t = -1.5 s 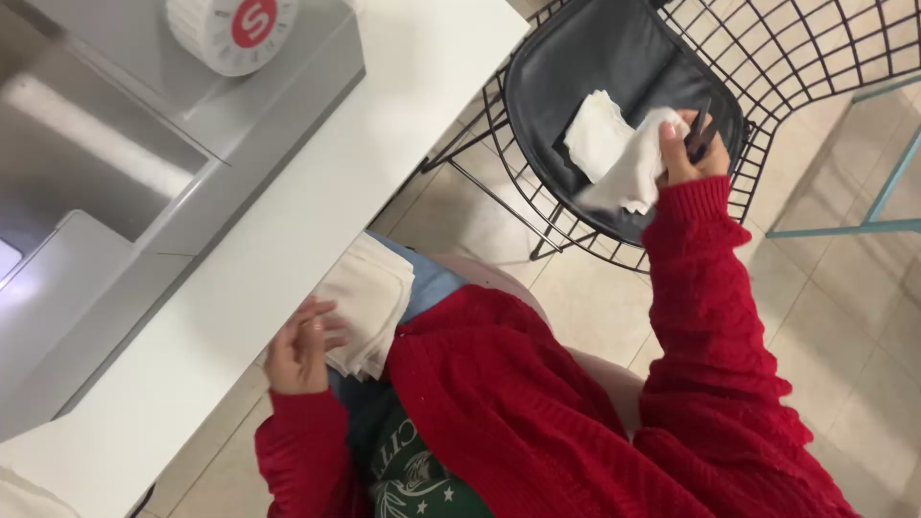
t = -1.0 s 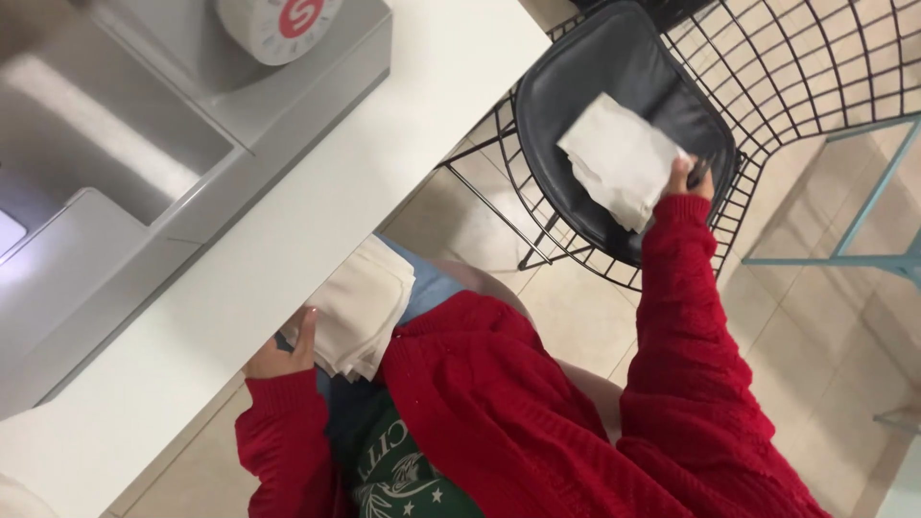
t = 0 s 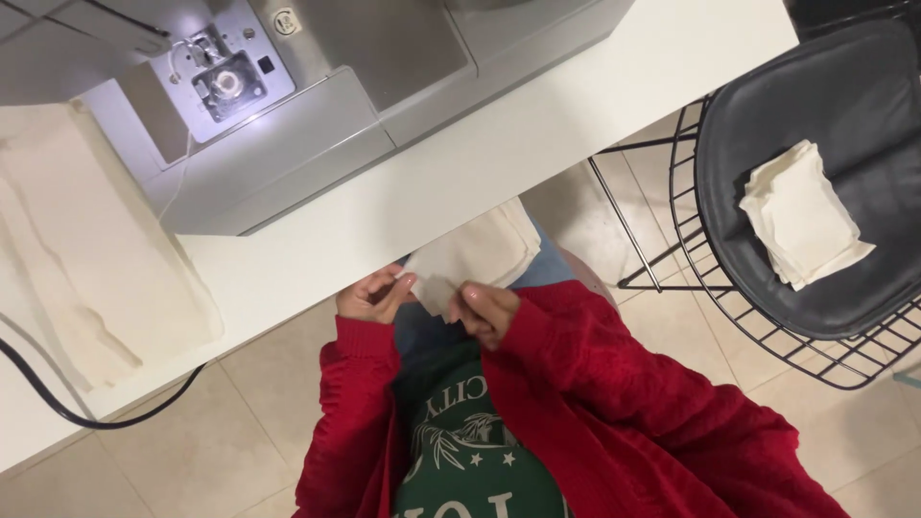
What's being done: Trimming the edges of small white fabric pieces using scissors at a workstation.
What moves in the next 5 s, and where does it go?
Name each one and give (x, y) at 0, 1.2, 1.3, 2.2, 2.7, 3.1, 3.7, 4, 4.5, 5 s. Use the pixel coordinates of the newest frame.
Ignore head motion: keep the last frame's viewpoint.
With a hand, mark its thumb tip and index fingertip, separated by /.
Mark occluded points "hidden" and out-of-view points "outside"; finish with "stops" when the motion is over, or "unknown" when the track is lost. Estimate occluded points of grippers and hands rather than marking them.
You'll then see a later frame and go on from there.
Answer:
small black thread snips: (463, 307) (482, 303) (483, 302) (512, 287) (490, 310) (486, 311) (482, 307) (515, 316) (584, 281) (595, 279)
small white fabric piece: (463, 262) (501, 269) (501, 270) (498, 272) (498, 269) (498, 267) (498, 267) (494, 269) (495, 282) (519, 316)
left hand: (414, 277)/(403, 273) (458, 308)/(456, 296) (458, 309)/(457, 295) (454, 303)/(453, 290) (458, 307)/(460, 295) (459, 316)/(460, 298) (462, 320)/(463, 303) (454, 307)/(457, 291) (477, 311)/(469, 279) (491, 320)/(491, 311)
right hand: (467, 278)/(466, 321) (467, 316)/(488, 302) (469, 316)/(491, 304) (512, 296)/(507, 311) (502, 294)/(503, 341) (498, 304)/(503, 345) (496, 300)/(508, 342) (506, 325)/(510, 334) (537, 282)/(549, 270) (536, 290)/(527, 251)

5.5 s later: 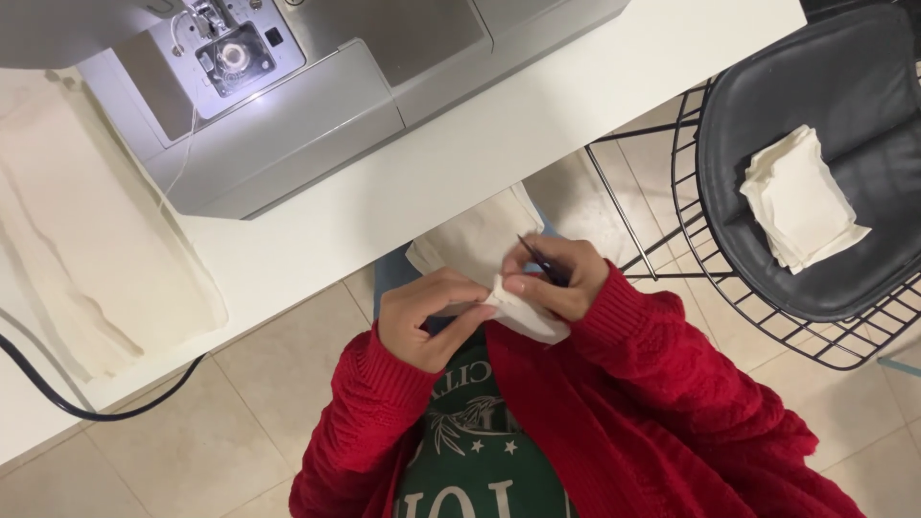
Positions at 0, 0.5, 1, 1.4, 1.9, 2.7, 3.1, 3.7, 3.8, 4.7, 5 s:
small black thread snips: (544, 263) (528, 300) (527, 301) (525, 301) (523, 297) (522, 296) (585, 265) (680, 197) (657, 193) (516, 302) (518, 302)
small white fabric piece: (521, 309) (501, 285) (499, 285) (499, 286) (501, 283) (503, 283) (516, 298) (555, 260) (546, 255) (494, 281) (497, 280)
left hand: (488, 306)/(492, 295) (471, 299)/(481, 278) (487, 297)/(486, 286) (472, 297)/(485, 286) (481, 304)/(483, 286) (484, 305)/(486, 287) (498, 310)/(497, 293) (466, 320)/(465, 306) (472, 311)/(470, 300) (478, 309)/(479, 289) (472, 314)/(474, 292)
right hand: (504, 275)/(502, 266) (508, 314)/(518, 296) (507, 312)/(516, 305) (506, 310)/(514, 313) (510, 295)/(519, 318) (513, 297)/(525, 321) (525, 298)/(525, 247) (646, 187)/(651, 185) (623, 184)/(633, 167) (491, 308)/(511, 309) (497, 304)/(511, 312)

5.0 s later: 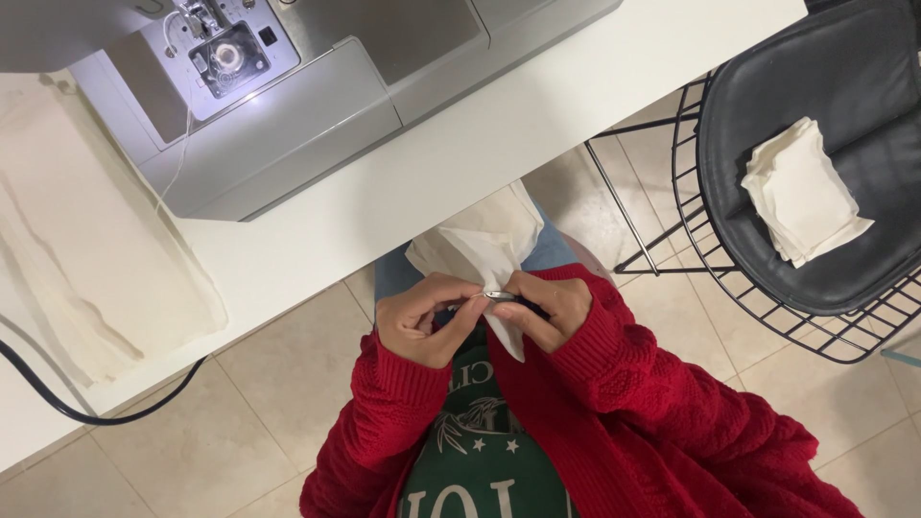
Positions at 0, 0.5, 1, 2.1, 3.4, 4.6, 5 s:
small black thread snips: (515, 301) (524, 301) (525, 309) (522, 308) (615, 267) (525, 309) (529, 308)
small white fabric piece: (494, 279) (494, 280) (496, 278) (497, 285) (521, 279) (500, 284) (508, 282)
left hand: (469, 314)/(471, 291) (476, 309)/(477, 288) (470, 306)/(472, 289) (491, 311)/(487, 299) (480, 310)/(479, 300) (466, 315)/(475, 300) (472, 311)/(481, 299)
right hand: (495, 303)/(509, 311) (505, 305)/(518, 313) (502, 314)/(517, 325) (505, 311)/(520, 330) (559, 264)/(565, 215) (506, 328)/(514, 308) (504, 325)/(514, 311)

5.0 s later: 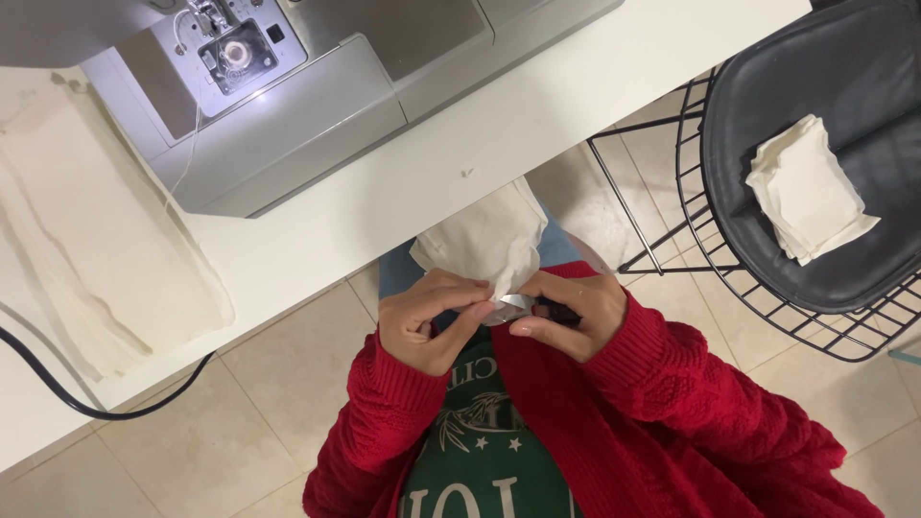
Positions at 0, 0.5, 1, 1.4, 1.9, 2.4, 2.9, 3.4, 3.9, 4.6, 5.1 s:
small black thread snips: (532, 305) (539, 303) (568, 282) (704, 213) (687, 229) outside outside (797, 220) (468, 285) (470, 280) (468, 277)
small white fabric piece: (512, 278) (518, 273) (504, 316) (565, 267) (564, 281) (915, 209) (853, 211) (788, 202) stops
small white fabric piece: (478, 230) (478, 230) (478, 230) (478, 230) (478, 230) (478, 230) (478, 230) (478, 230) (477, 249) (484, 249) (485, 248)
left hand: (475, 309)/(484, 296) (495, 303)/(495, 297) (510, 301)/(501, 294) (482, 311)/(467, 299) (464, 286)/(463, 279) (431, 256)/(435, 237) (420, 262)/(408, 255) (427, 268)/(413, 257) (429, 268)/(425, 266) (452, 282)/(446, 271) (449, 280)/(446, 269)
right hand: (508, 322)/(517, 308) (518, 306)/(524, 318) (522, 296)/(518, 285) (659, 209)/(673, 208) (647, 216)/(659, 217) outside outside (786, 211)/(775, 195) (466, 282)/(463, 308) (459, 292)/(471, 276) (459, 286)/(471, 279)

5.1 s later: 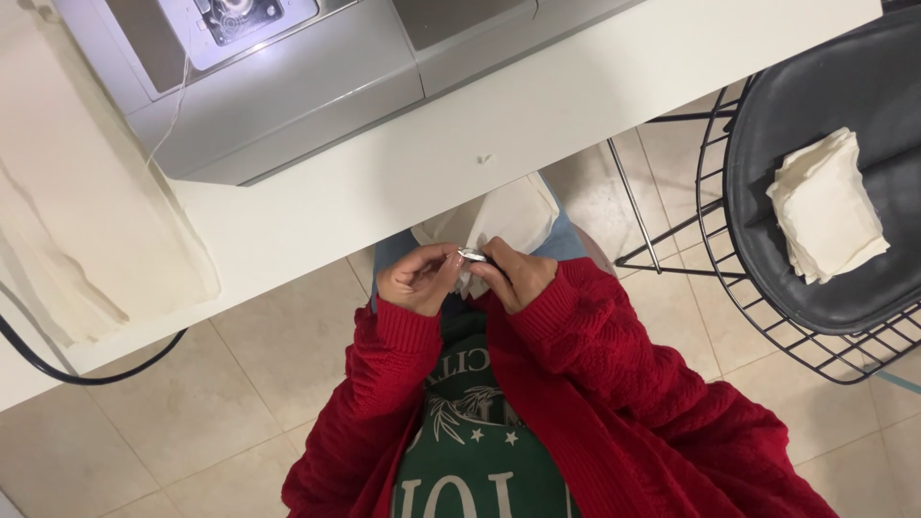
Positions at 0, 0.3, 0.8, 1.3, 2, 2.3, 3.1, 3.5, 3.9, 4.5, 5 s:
small black thread snips: (479, 258) (501, 254) (537, 245) (556, 210) (501, 286) (499, 286) (496, 282) (549, 264) (591, 264) (542, 267) (540, 283)
small white fabric piece: (504, 229) (500, 229) (492, 235) (495, 237) (509, 237) (510, 236) (511, 237) (505, 238) (491, 267) (494, 296) (496, 297)
left hand: (459, 258)/(455, 247) (454, 251)/(452, 242) (451, 249)/(448, 239) (453, 251)/(449, 241) (463, 272)/(465, 262) (463, 275)/(466, 265) (465, 280)/(470, 267) (462, 273)/(473, 257) (467, 283)/(461, 261) (479, 305)/(479, 293) (475, 306)/(480, 301)
right hand: (469, 266)/(481, 260) (490, 267)/(501, 251) (513, 246)/(496, 220) (513, 215)/(525, 175) (483, 295)/(490, 297) (482, 295)/(489, 298) (488, 284)/(493, 306) (491, 286)/(506, 242) (554, 261)/(555, 240) (496, 279)/(485, 259) (500, 287)/(502, 279)

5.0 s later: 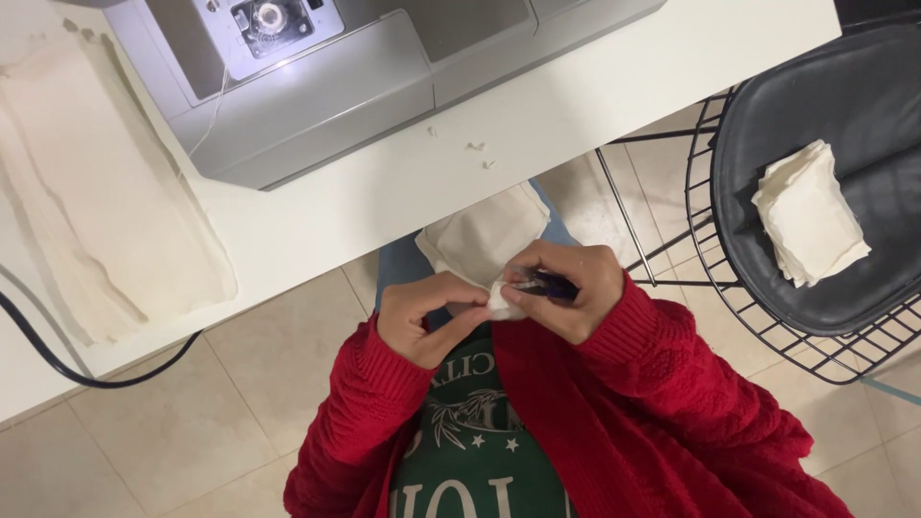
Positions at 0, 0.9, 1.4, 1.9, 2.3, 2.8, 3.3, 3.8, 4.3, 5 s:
small black thread snips: (544, 285) (512, 282) (512, 278) (516, 276) (516, 273) (518, 269) (537, 256) (523, 273) stops
small white fabric piece: (504, 298) (499, 289) (504, 288) (513, 291) (515, 291) (517, 289) (504, 279) (492, 276) stops
left hand: (483, 309)/(488, 303) (480, 301)/(479, 285) (475, 288)/(475, 277) (480, 284)/(479, 279) stops
right hand: (507, 291)/(507, 283) (493, 300)/(508, 282) (494, 295)/(513, 281) (497, 283)/(517, 285) (497, 284)/(517, 286) (500, 279)/(520, 281) (508, 273)/(534, 254) (509, 279)/(529, 267) stops

